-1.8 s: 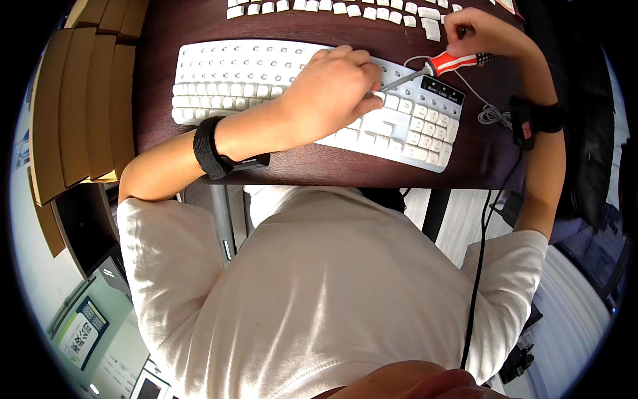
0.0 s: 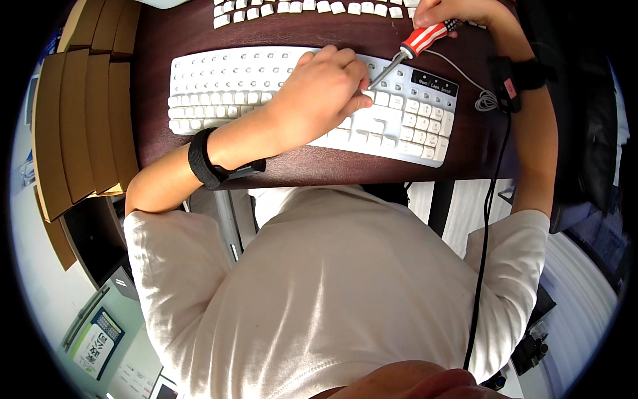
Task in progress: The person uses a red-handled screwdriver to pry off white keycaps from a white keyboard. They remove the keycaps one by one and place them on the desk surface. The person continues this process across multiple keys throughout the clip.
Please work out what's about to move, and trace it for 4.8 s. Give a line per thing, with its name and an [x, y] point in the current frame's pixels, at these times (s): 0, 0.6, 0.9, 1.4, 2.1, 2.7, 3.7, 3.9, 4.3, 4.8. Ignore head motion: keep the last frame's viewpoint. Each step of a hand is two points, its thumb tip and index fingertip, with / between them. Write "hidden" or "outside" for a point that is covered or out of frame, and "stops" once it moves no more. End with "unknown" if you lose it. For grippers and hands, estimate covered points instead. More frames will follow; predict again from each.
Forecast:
red-handled screwdriver: [415, 45] [472, 62] [520, 84] [516, 90] [502, 96] [453, 121] [454, 143] [450, 144] [447, 143] [500, 137]
small white keycap: [368, 96] [362, 83] [429, 33] [430, 27] [432, 20] stops
left hand: [361, 100]/[353, 87] [364, 89]/[353, 76] [429, 39]/[412, 28] [425, 22]/[413, 13] [379, 78]/[385, 59] [373, 106]/[377, 87] [383, 101]/[377, 88] [383, 100]/[377, 87] [383, 100]/[375, 86] [448, 22]/[439, 9]
right hand: [414, 25]/[414, 31] [491, 42]/[484, 51] [538, 80]/[522, 80] [537, 92]/[521, 89] [527, 109]/[516, 96] [492, 138]/[490, 118] [479, 166]/[480, 151] [473, 167]/[473, 152] [470, 168]/[468, 154] [515, 164]/[515, 150]

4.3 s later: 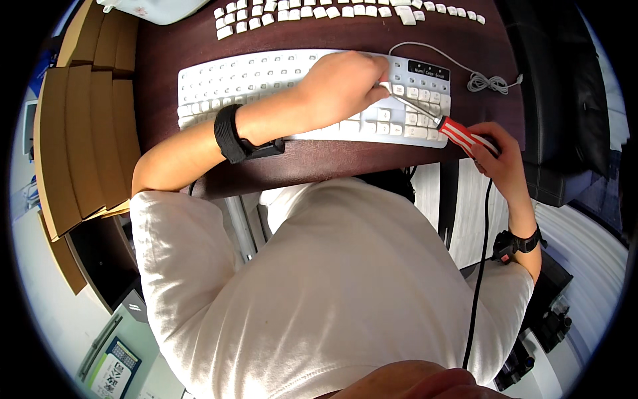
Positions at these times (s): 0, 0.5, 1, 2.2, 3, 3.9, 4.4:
red-handled screwdriver: [448, 127] [495, 115] [490, 121] [458, 111] [468, 116] [490, 118] [492, 118]
small white keycap: [385, 87] hidden hidden [434, 18] stops
small white keycap: [399, 90] [399, 90] [399, 90] [397, 91] [405, 77] [432, 37] [445, 18]
left hand: [384, 92]/[376, 80] [433, 16]/[424, 6] [425, 23]/[417, 12] [391, 95]/[389, 81] [404, 80]/[396, 68] [437, 25]/[427, 14] [400, 101]/[397, 76]
right hand: [472, 146]/[468, 134] [513, 138]/[510, 125] [507, 141]/[504, 131] [483, 124]/[484, 112] [492, 131]/[487, 119] [509, 133]/[504, 125] [518, 138]/[514, 126]

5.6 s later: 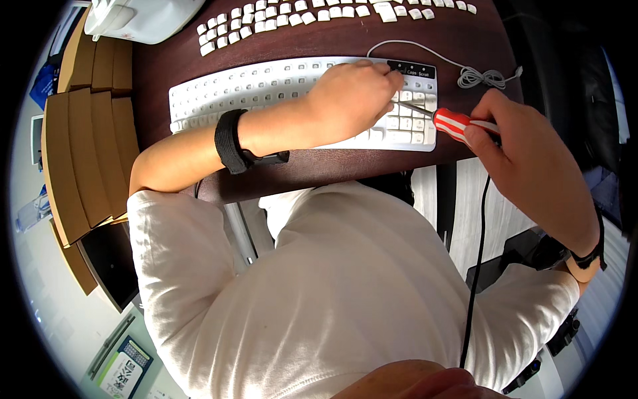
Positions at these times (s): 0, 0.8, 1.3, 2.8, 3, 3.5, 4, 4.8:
red-handled screwdriver: [448, 121] [439, 141] [449, 143] [449, 137] [451, 136] [495, 125] [496, 143] [495, 126]
small white keycap: [395, 97] hidden hidden [396, 90] [392, 87] hidden hidden [451, 22]
left hand: [387, 104]/[390, 87] [392, 117]/[396, 89] [393, 119]/[396, 84] [397, 92]/[392, 83] [396, 90]/[390, 82] [457, 26]/[443, 18] [446, 28]/[432, 17] [398, 82]/[397, 63]
right hand: [474, 125]/[485, 121] [451, 172]/[465, 156] [461, 174]/[468, 156] [466, 166]/[467, 146] [468, 165]/[468, 146] [505, 151]/[503, 137] [503, 165]/[501, 152] [505, 158]/[507, 139]

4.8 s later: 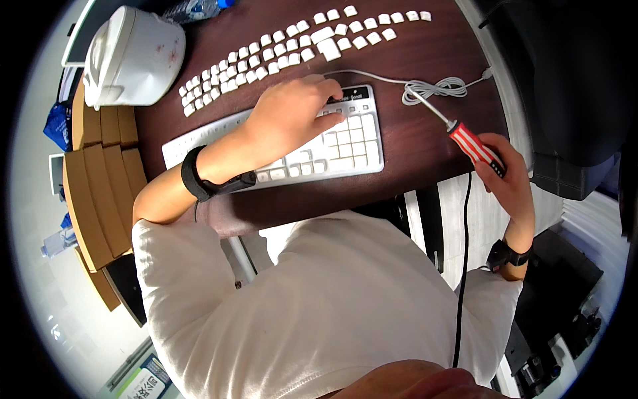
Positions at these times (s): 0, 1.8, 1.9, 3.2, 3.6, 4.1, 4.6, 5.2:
red-handled screwdriver: [460, 133] [402, 154] [404, 154] [467, 145] [466, 154] [444, 152] [410, 153] [387, 154]
small white keycap: [341, 125] [348, 121] [348, 121] hidden hidden [401, 30] stops
left hand: [338, 114]/[336, 95] [350, 126]/[341, 113] [350, 124]/[341, 113] [408, 32]/[394, 23] [402, 33]/[386, 26] [353, 117]/[352, 96] [355, 132]/[352, 109] [360, 131]/[353, 110]
right hand: [476, 165]/[476, 144] [425, 175]/[435, 163] [429, 178]/[437, 166] [483, 172]/[484, 159] [481, 177]/[481, 165] [473, 177]/[475, 162] [441, 170]/[448, 157] [409, 170]/[439, 171]

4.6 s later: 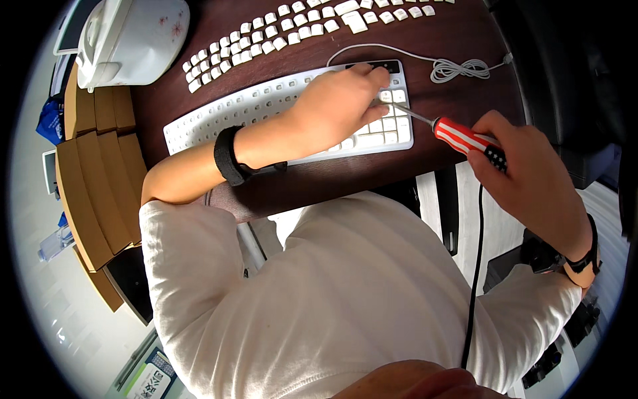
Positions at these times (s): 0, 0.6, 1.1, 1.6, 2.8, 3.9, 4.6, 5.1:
red-handled screwdriver: [448, 131] [429, 130] [426, 145] [446, 145] [485, 142] [460, 146] [442, 158] [443, 157]
left hand: [383, 108]/[379, 84] [388, 107]/[380, 85] [392, 105]/[381, 85] [394, 96]/[383, 84] [436, 5]/[430, 2] [389, 115]/[394, 85] [394, 114]/[394, 84] [398, 119]/[395, 84]
right hand: [478, 149]/[485, 137] [453, 147]/[481, 149] [437, 179]/[457, 181] [461, 173]/[467, 162] [495, 164]/[490, 160] [483, 168]/[491, 166] [453, 171]/[447, 184] [454, 168]/[443, 181]

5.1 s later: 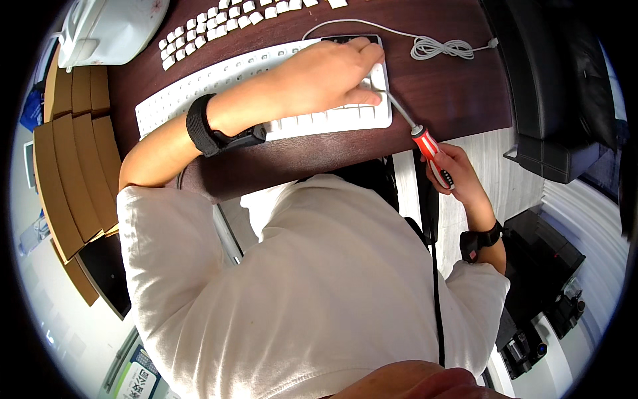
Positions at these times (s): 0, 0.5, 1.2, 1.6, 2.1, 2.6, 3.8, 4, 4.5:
red-handled screwdriver: [423, 139] [422, 138] [430, 130] [428, 131] [410, 145] [416, 150] [446, 159] [459, 161] [461, 162]
long white keycap: [378, 77] [378, 77] [378, 77] [378, 77] [378, 77] [378, 77] [442, 1] outside [445, 4]
left hand: [375, 95]/[373, 61] [385, 106]/[371, 59] [382, 107]/[371, 61] [381, 106]/[372, 61] [382, 107]/[378, 66] [382, 97]/[383, 66] [445, 3]/outside outside [439, 2]/outside
right hand: [434, 150]/[423, 164] [434, 151]/[423, 164] [449, 137]/[438, 161] [447, 136]/[434, 161] [428, 143]/[416, 164] [439, 146]/[434, 165] [465, 167]/[456, 181] [475, 169]/[463, 180] [477, 170]/[464, 179]

